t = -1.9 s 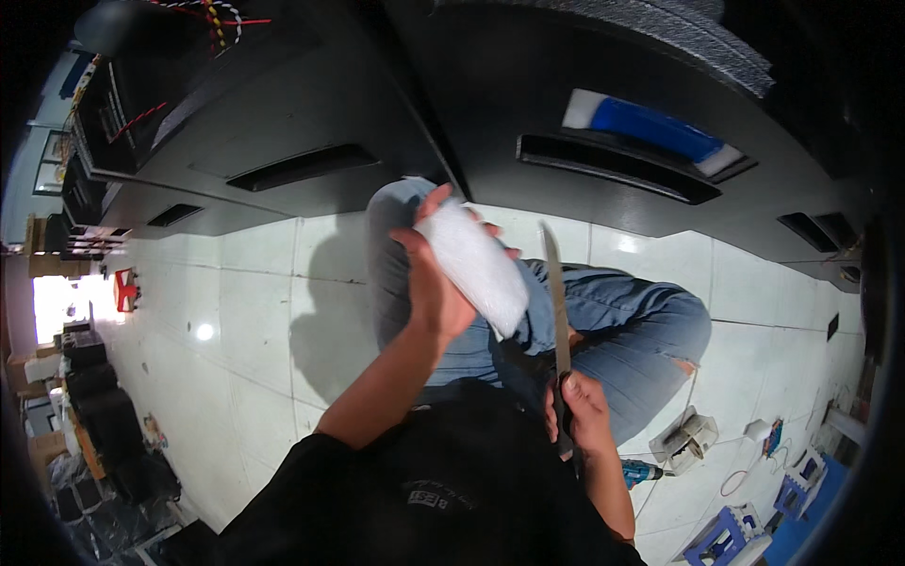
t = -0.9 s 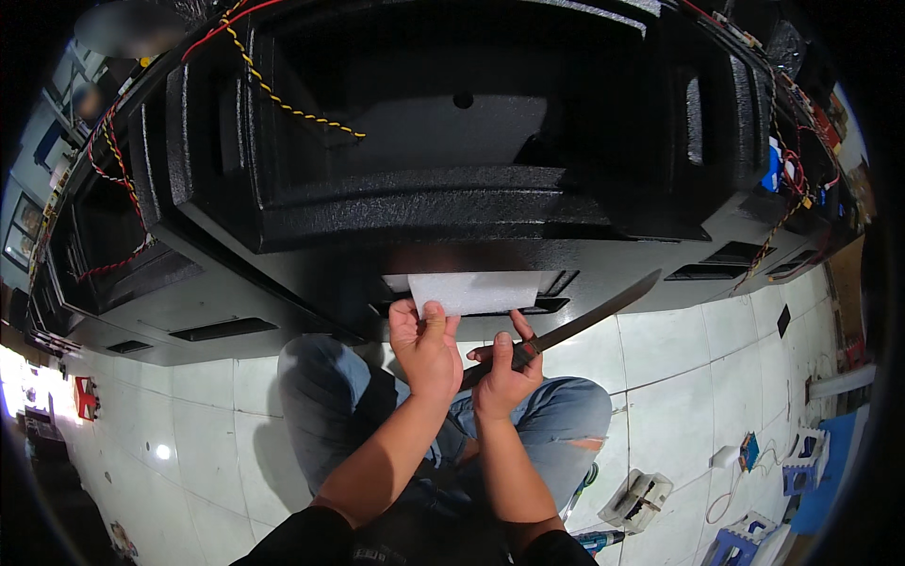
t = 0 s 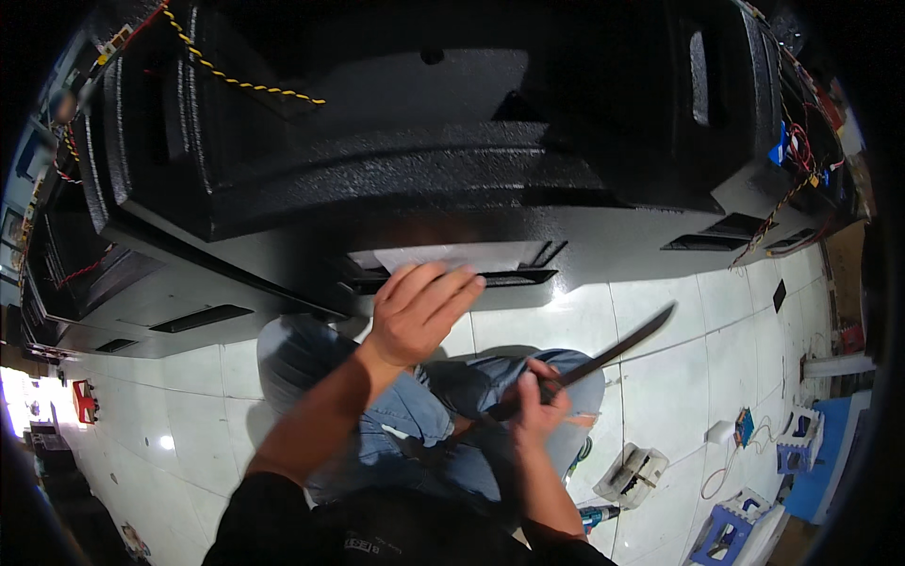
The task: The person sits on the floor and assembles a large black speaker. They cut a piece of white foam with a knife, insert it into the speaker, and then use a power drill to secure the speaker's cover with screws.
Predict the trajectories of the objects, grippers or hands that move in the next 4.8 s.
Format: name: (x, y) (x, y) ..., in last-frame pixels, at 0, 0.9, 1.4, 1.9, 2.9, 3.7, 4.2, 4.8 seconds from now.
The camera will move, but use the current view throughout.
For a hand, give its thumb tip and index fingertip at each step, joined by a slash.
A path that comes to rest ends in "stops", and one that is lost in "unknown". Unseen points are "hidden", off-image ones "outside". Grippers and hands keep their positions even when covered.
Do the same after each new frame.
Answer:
white foam piece: (455, 258) (472, 248) (480, 263) (447, 262) (456, 255) (448, 235) (457, 243) (470, 257)
long knife with black handle: (583, 369) (621, 397) (623, 414) stops
left hand: (458, 297)/(473, 280) (446, 285)/(497, 280) (426, 242)/(513, 132) (437, 232)/(532, 128) (448, 233)/(540, 136) (432, 212)/(562, 141) (434, 232)/(556, 141) (424, 233)/(510, 132)
right hand: (530, 373)/(534, 360) (601, 420)/(611, 418) (535, 350)/(539, 359) (454, 243)/(442, 271) (446, 245)/(430, 253) (383, 231)/(400, 228) (497, 236)/(479, 217) (648, 203)/(695, 177)

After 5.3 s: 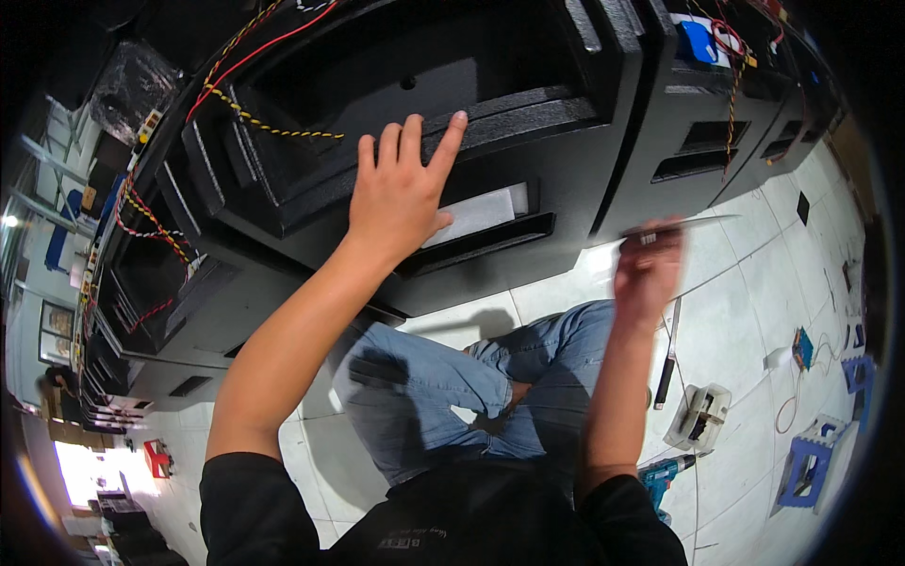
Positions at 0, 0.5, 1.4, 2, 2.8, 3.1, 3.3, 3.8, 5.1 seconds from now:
white foam piece: (468, 216) (470, 206) (456, 203) (459, 201) hidden hidden hidden hidden hidden
black cover plate: (665, 233) (453, 243) (450, 247) (449, 235) (475, 216) (475, 214) (474, 213) (482, 212) (465, 204)
left hand: (440, 213)/(463, 116) (442, 205)/(458, 115) (433, 195)/(454, 107) (439, 198)/(452, 110) (485, 191)/(484, 94) (485, 187)/(485, 91) (485, 187)/(482, 89) (496, 185)/(480, 89) (473, 164)/(455, 80)
right hand: (647, 233)/(656, 213) (504, 224)/(503, 235) (509, 227)/(505, 237) (510, 214)/(496, 220) (517, 207)/(502, 223) (511, 207)/(499, 227) (513, 207)/(503, 220) (516, 201)/(510, 217) (718, 404)/(721, 411)

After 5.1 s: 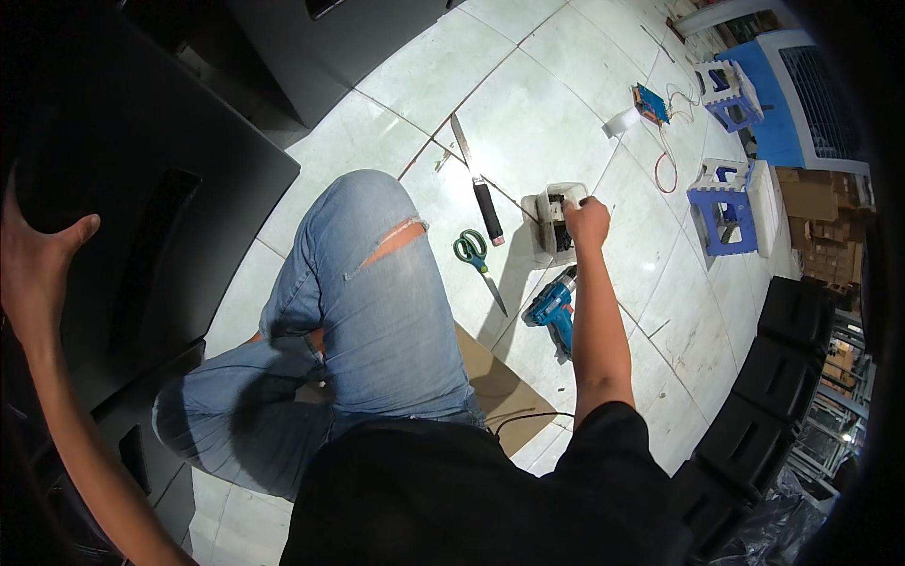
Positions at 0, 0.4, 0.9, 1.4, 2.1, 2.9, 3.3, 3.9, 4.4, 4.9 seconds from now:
black cover plate: (99, 248) (93, 246) (99, 240) (97, 240) (102, 228) (108, 236) (105, 239) (101, 287) (108, 282) (86, 317)
clear plastic screw box: (559, 222) (559, 222) (559, 222) (551, 231) (538, 231) (525, 232) (515, 250) stops
right hand: (570, 201)/(579, 205) (556, 197)/(561, 196) (548, 209)/(551, 212) (570, 188)/(570, 193) (301, 175)/(312, 168) (539, 200)/(550, 202) (466, 122)/(459, 111) unknown

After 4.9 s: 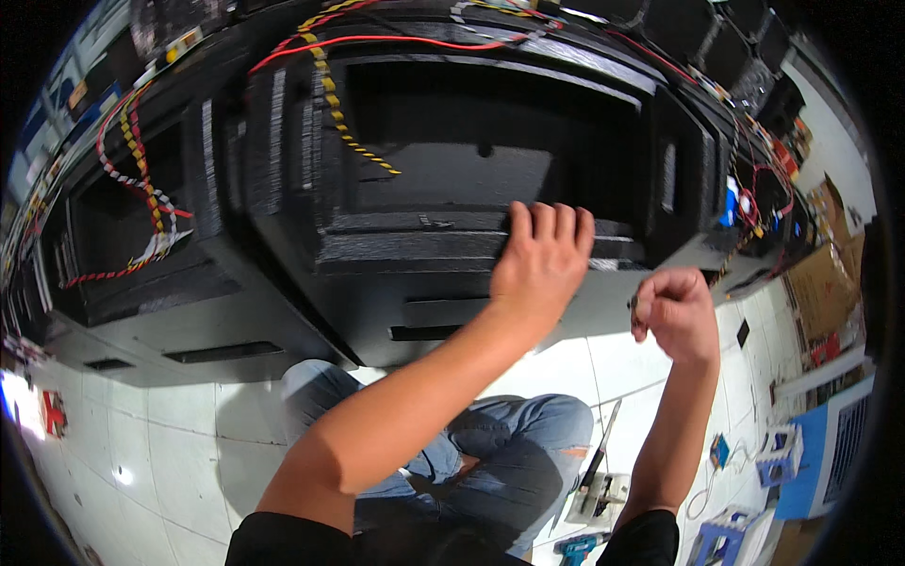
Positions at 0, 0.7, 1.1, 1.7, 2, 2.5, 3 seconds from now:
black cover plate: (460, 310) (526, 313) hidden hidden hidden (442, 319) (534, 316)
left hand: (555, 252)/(576, 207) (511, 275)/(567, 203) (556, 263)/(575, 222) (567, 300)/(578, 251) (578, 270)/(583, 231) (574, 262)/(576, 219) (542, 288)/(554, 228)
right hand: (645, 304)/(642, 306) (615, 494)/(618, 497) (664, 383)/(660, 396) (569, 209)/(571, 209) (465, 191)/(458, 185) (450, 173)/(458, 169) (616, 303)/(608, 282)

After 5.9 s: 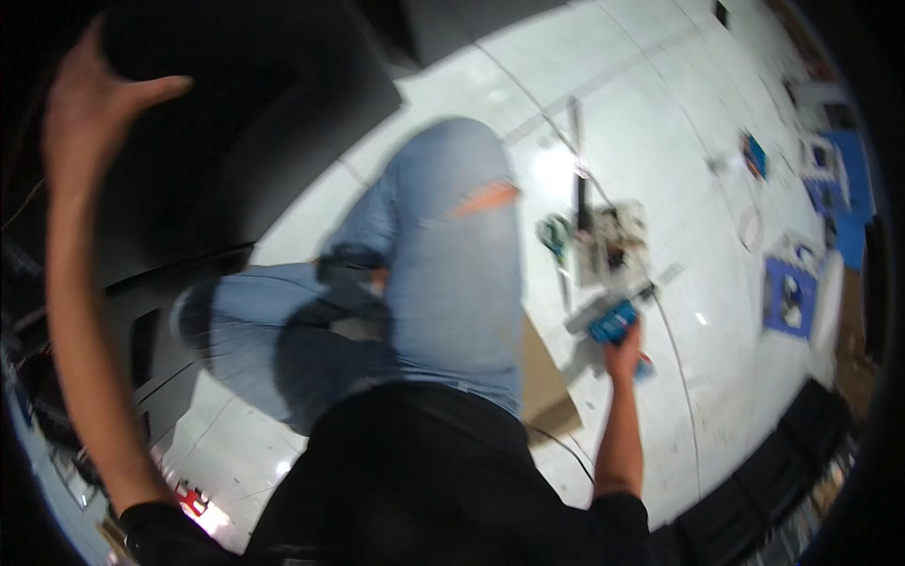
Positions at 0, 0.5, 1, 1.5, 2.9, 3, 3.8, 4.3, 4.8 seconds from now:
teal cordless drill: (618, 321) (574, 262) (368, 226) (359, 223) (348, 229) (349, 230) (342, 236) (341, 236) (337, 217)
small black screw: hidden hidden (235, 44) (228, 41) (221, 45) (220, 46) (214, 44) (209, 44) hidden
right hand: (609, 343)/(638, 314) (579, 262)/(576, 230) (383, 239)/(375, 194) (361, 236)/(361, 179) (357, 240)/(353, 179) (357, 241)/(354, 180) (334, 256)/(341, 189) (315, 262)/(315, 201) (329, 243)/(336, 175)

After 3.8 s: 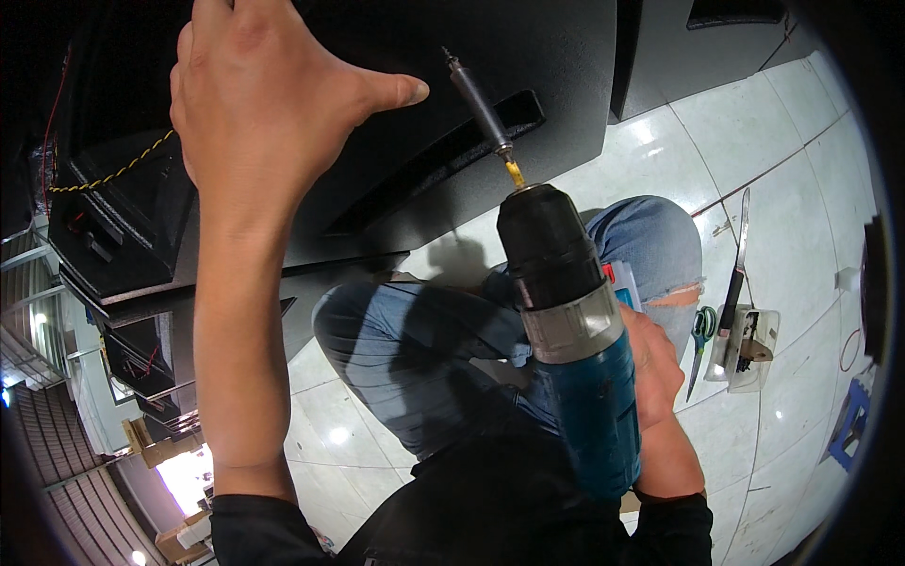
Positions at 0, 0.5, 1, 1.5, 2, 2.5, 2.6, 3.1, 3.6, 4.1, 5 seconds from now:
black cover plate: (396, 125) (397, 126) (401, 127) (403, 119) (368, 155) stops
teal cordless drill: (574, 334) (575, 336) (579, 318) (588, 306) (646, 379) (646, 371) (643, 374) (642, 364) (668, 362) (665, 367) (645, 392)
small black screw: hidden hidden hidden hidden hidden hidden hidden hidden (366, 232) (434, 208) (489, 190)
left hand: (378, 83)/outside (379, 77)/outside (382, 75)/outside (392, 67)/outside (193, 198)/(178, 170) (198, 171)/(188, 144) (197, 156)/(189, 132) (194, 154)/(183, 141) (346, 236)/(352, 225) (425, 214)/(420, 196) (479, 189)/(481, 169)
right hand: (561, 351)/(592, 292) (547, 358)/(573, 305) (562, 340)/(593, 278) (591, 320)/(623, 242) (633, 390)/(642, 390) (622, 397)/(632, 396) (620, 400)/(630, 400) (622, 388)/(631, 394) (639, 399)/(640, 366) (621, 405)/(632, 381) (645, 379)/(658, 344)

